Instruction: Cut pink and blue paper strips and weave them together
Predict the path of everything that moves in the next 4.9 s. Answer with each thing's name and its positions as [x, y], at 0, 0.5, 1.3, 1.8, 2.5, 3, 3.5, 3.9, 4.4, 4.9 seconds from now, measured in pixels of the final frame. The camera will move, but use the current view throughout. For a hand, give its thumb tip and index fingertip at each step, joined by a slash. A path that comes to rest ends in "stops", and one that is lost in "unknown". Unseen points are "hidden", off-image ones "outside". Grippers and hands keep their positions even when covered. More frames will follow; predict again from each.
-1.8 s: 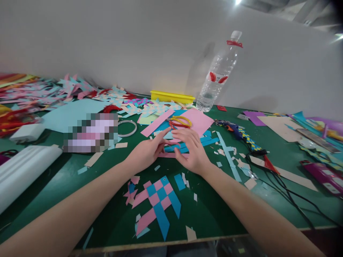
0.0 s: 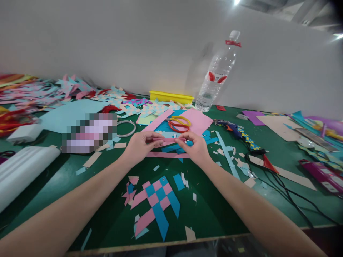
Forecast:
pink paper strip: [167, 140] [168, 139] [167, 136] [168, 136] [163, 134] [156, 134] stops
pink paper strip: [166, 155] [166, 155] [166, 155] [166, 155] [166, 155] [170, 155] [173, 157] [174, 149] [176, 158] [167, 150]
left hand: [165, 142]/[164, 139] [164, 136]/[162, 137] [159, 134]/[158, 135] [160, 134]/[158, 134] [153, 132]/[151, 132] [167, 153]/[163, 149] [166, 156]/[163, 154] [164, 148]/[166, 150] [166, 147]/[166, 146] [168, 150]/[172, 147]
right hand: [177, 140]/[178, 141] [178, 139]/[179, 139] [179, 138]/[179, 138] [180, 137]/[179, 138] [177, 141]/[178, 140] [179, 140]/[176, 139] [181, 138]/[178, 139] [193, 131]/[183, 135] [173, 151]/[170, 141] [172, 150]/[172, 146]

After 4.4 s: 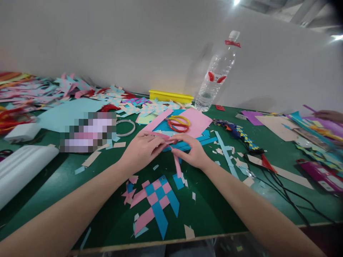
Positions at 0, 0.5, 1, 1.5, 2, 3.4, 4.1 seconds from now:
pink paper strip: [176, 157] [167, 149] [167, 146] [168, 142] [168, 142] [168, 136] [168, 135]
left hand: [165, 146]/[166, 145] [168, 149]/[172, 146] [165, 145]/[166, 146] [165, 142]/[169, 138] [166, 142]/[168, 138] [160, 135]/[161, 135] [159, 134]/[160, 135]
right hand: [173, 150]/[169, 141] [172, 149]/[172, 145] [178, 140]/[186, 140] [175, 143]/[175, 139] [176, 142]/[176, 142] [178, 139]/[180, 135] [180, 136]/[180, 135]

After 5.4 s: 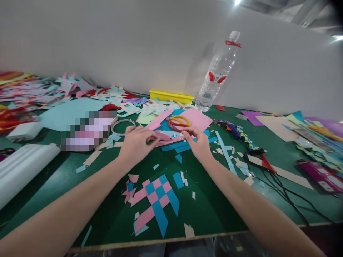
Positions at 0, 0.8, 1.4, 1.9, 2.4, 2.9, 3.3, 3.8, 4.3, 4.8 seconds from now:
pink paper strip: [169, 141] [176, 140] [178, 138] [177, 130] [172, 126] [169, 135] stops
left hand: [158, 138]/[156, 140] [161, 145]/[158, 145] [160, 143]/[156, 146] [160, 139]/[158, 141] [164, 144]/[163, 145] [163, 143]/[162, 143] [165, 139]/[160, 126] [163, 140]/[163, 138] [162, 139]/[165, 137] [160, 136]/[161, 135]
right hand: [185, 132]/[182, 131] [196, 126]/[190, 130] [192, 130]/[188, 129] [182, 135]/[188, 121] [175, 143]/[178, 128] [178, 140]/[177, 136] [177, 140]/[177, 140] [177, 141]/[180, 141] [176, 142]/[174, 136] [177, 141]/[176, 142]

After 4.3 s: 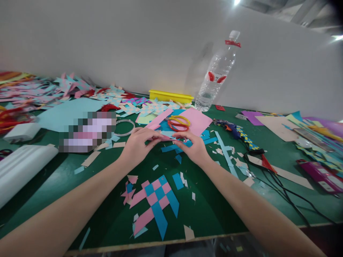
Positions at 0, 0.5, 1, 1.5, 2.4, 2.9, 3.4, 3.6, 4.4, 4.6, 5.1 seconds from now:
pink paper strip: [167, 138] [167, 138] [167, 138] [167, 137] [167, 133] [168, 132] [168, 133] [167, 132] [163, 127] [158, 127] [157, 130]
left hand: [161, 139]/[165, 138] [160, 137]/[160, 136] [160, 137]/[162, 135] [159, 135]/[161, 133] [156, 132]/[156, 131] [155, 132]/[157, 131] [154, 132]/[155, 131] [155, 132]/[156, 131] [149, 128]/[149, 128] [144, 126]/[143, 121] [168, 153]/[172, 149]
right hand: [176, 142]/[174, 137] [177, 141]/[175, 143] [176, 141]/[176, 143] [177, 140]/[177, 141] [181, 135]/[181, 133] [182, 134]/[182, 134] [182, 134]/[182, 135] [183, 134]/[182, 133] [187, 130]/[185, 128] stops

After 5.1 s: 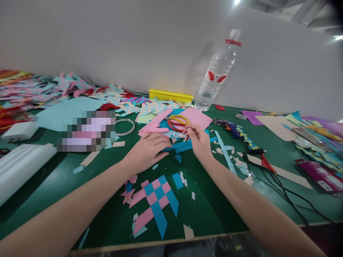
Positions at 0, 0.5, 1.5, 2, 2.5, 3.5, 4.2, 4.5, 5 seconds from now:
blue paper strip: [178, 145] [177, 146] [175, 146] [171, 137] [175, 131] [174, 136] [176, 133] [176, 131] [173, 134]
blue paper strip: hidden hidden hidden [188, 137] [185, 128] [170, 143] [184, 128] [186, 128] [176, 139]
left hand: [168, 153]/[172, 148] [166, 155]/[169, 149] [161, 145]/[167, 145] [159, 137]/[163, 133] [159, 136]/[162, 132] [164, 138]/[163, 147] stops
right hand: [189, 128]/[186, 129] [189, 128]/[185, 129] [187, 135]/[182, 133] [175, 148]/[168, 134] [185, 134]/[179, 122] [179, 140]/[176, 140] [181, 137]/[179, 136] [185, 134]/[183, 128] [182, 135]/[181, 137]

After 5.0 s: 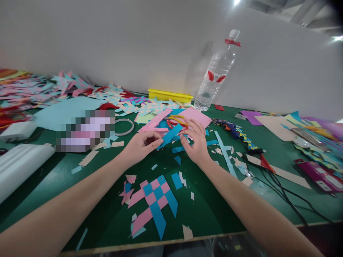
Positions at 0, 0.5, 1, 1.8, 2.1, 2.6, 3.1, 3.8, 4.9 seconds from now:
blue paper strip: [173, 133] [174, 134] [177, 132] [176, 134] [174, 138] [172, 140] [165, 142] [165, 140] [164, 137]
blue paper strip: [175, 138] [177, 137] [167, 154] stops
left hand: [164, 140]/[161, 146] [165, 143]/[163, 146] [167, 147]/[165, 148] [166, 145]/[160, 150] [163, 144]/[155, 149] [161, 143]/[152, 150] [161, 135]/[157, 140] [165, 141]/[165, 138] [156, 135]/[158, 129]
right hand: [182, 135]/[180, 137] [181, 138]/[176, 129] [186, 137]/[179, 129] [184, 138]/[187, 127] [187, 136]/[185, 127] [185, 135]/[183, 145] [179, 139]/[180, 134] [180, 137]/[179, 131] [177, 140]/[176, 132]

